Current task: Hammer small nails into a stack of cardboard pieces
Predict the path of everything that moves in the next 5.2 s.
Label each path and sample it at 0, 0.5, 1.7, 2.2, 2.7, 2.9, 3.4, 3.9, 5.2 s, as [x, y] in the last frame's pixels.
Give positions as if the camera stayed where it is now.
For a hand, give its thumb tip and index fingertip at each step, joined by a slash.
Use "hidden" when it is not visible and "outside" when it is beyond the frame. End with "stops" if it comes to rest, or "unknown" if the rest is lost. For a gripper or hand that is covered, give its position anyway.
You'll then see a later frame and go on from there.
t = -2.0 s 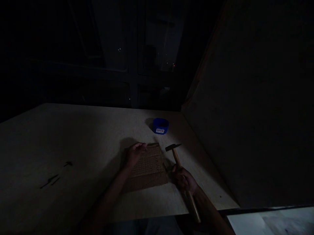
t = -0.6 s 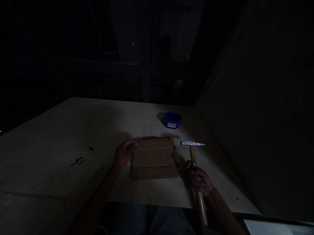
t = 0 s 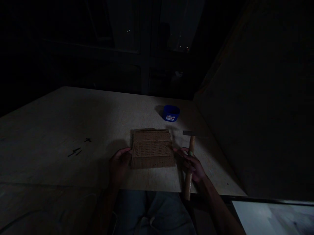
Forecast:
wooden-handled hammer: [189, 163] [184, 165] [176, 155] [181, 151] [183, 152] [184, 150] [185, 156] [181, 145] [177, 158]
top brown cardboard piece: [152, 149] [153, 149] [151, 138] [152, 139] [153, 136] [153, 133] [154, 135] [152, 128] [149, 140]
left hand: [131, 151]/[130, 149] [138, 150]/[136, 149] [149, 144]/[152, 145] [136, 139]/[134, 138] [142, 140]/[140, 138] [140, 133]/[138, 132] [142, 136]/[140, 135] [139, 130]/[137, 130] [140, 144]/[139, 144]
right hand: [184, 156]/[183, 151] [177, 157]/[174, 146] [168, 151]/[165, 142] [172, 146]/[170, 140] [174, 147]/[171, 141] [176, 145]/[171, 138] [178, 149]/[173, 143] [174, 138]/[172, 133] [169, 149]/[168, 146]

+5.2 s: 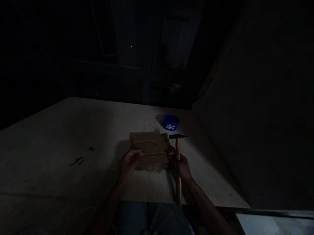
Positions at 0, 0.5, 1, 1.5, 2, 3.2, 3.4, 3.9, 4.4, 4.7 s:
wooden-handled hammer: [178, 167] [182, 172] [168, 172] [171, 176] [176, 176] [175, 178] stops
left hand: [142, 152]/[141, 152] [145, 156]/[148, 156] [152, 158]/[153, 160] [159, 157]/[161, 158] [159, 155]/[160, 155] stops
right hand: [171, 158]/[170, 155] [173, 162]/[171, 159] [161, 167]/[159, 163] [166, 170]/[165, 163] [171, 170]/[173, 165] [171, 170]/[171, 165] [171, 170]/[171, 165] [171, 171]/[170, 165] [171, 170]/[171, 165] [169, 167]/[170, 165]

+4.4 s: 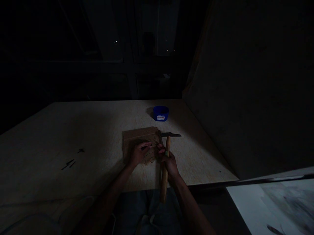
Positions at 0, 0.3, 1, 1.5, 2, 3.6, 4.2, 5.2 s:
wooden-handled hammer: [166, 165] [166, 165] [176, 165] [173, 168] [172, 170] [171, 175] [175, 177] [181, 182]
small dark nail: [65, 168] [65, 168] [65, 168] [65, 168] [65, 168] hidden hidden [150, 145]
right hand: [162, 159]/[161, 154] [160, 156]/[160, 154] [164, 155]/[163, 154] [162, 157]/[158, 152] [161, 159]/[156, 156] [162, 174]/[161, 167] [164, 167]/[163, 161] [170, 164]/[168, 159]

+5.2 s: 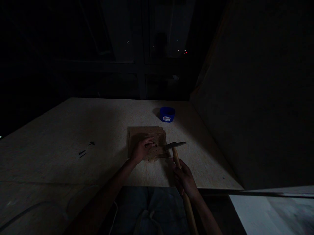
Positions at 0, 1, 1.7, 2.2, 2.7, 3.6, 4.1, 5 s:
wooden-handled hammer: [182, 183] [175, 169] [172, 169] [172, 168] [173, 170] [177, 175] [174, 174] [173, 172]
small dark nail: [82, 155] [82, 155] [82, 155] [82, 155] [82, 155] [79, 157] [78, 159] [152, 144]
left hand: [154, 144]/[154, 138] [153, 147]/[153, 141] [153, 149]/[154, 142] [153, 149]/[154, 142] [153, 147]/[154, 140] [83, 159]/[79, 153] [80, 158]/[85, 157] [151, 145]/[153, 148]
right hand: [173, 164]/[171, 159] [166, 156]/[163, 151] [162, 159]/[157, 153] [163, 159]/[158, 153] unknown

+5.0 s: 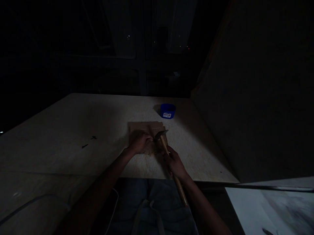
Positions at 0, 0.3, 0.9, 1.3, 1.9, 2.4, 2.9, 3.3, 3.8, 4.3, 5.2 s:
wooden-handled hammer: [172, 165] [171, 164] [172, 163] [172, 161] [168, 160] [170, 161] [171, 165] [171, 166] [168, 164] [167, 165] [174, 174]
small dark nail: [84, 146] [84, 146] [84, 146] [84, 146] [84, 146] [84, 146] [84, 146] [84, 146] [82, 148] [82, 144] [149, 139]
left hand: [151, 140]/[154, 143] [152, 141]/[156, 140] [152, 140]/[154, 135] [152, 142]/[154, 136] [152, 143]/[153, 136] [152, 143]/[153, 137] [143, 142]/[144, 131] [87, 149]/[83, 143] [81, 149]/[86, 148] [83, 145]/[85, 144] [148, 140]/[152, 138]

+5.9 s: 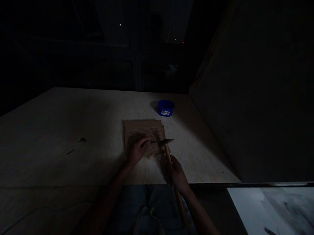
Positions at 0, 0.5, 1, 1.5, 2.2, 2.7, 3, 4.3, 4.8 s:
wooden-handled hammer: [174, 178] [173, 175] [172, 175] [172, 174] [172, 175] [172, 175] [173, 176] [173, 175] [172, 171]
right hand: [166, 160]/[164, 160] [166, 159]/[163, 160] [165, 159]/[163, 161] [165, 159]/[163, 161] [165, 159]/[163, 161] [165, 159]/[163, 161] [165, 160]/[163, 161] [165, 160]/[163, 160] [161, 155]/[158, 151]

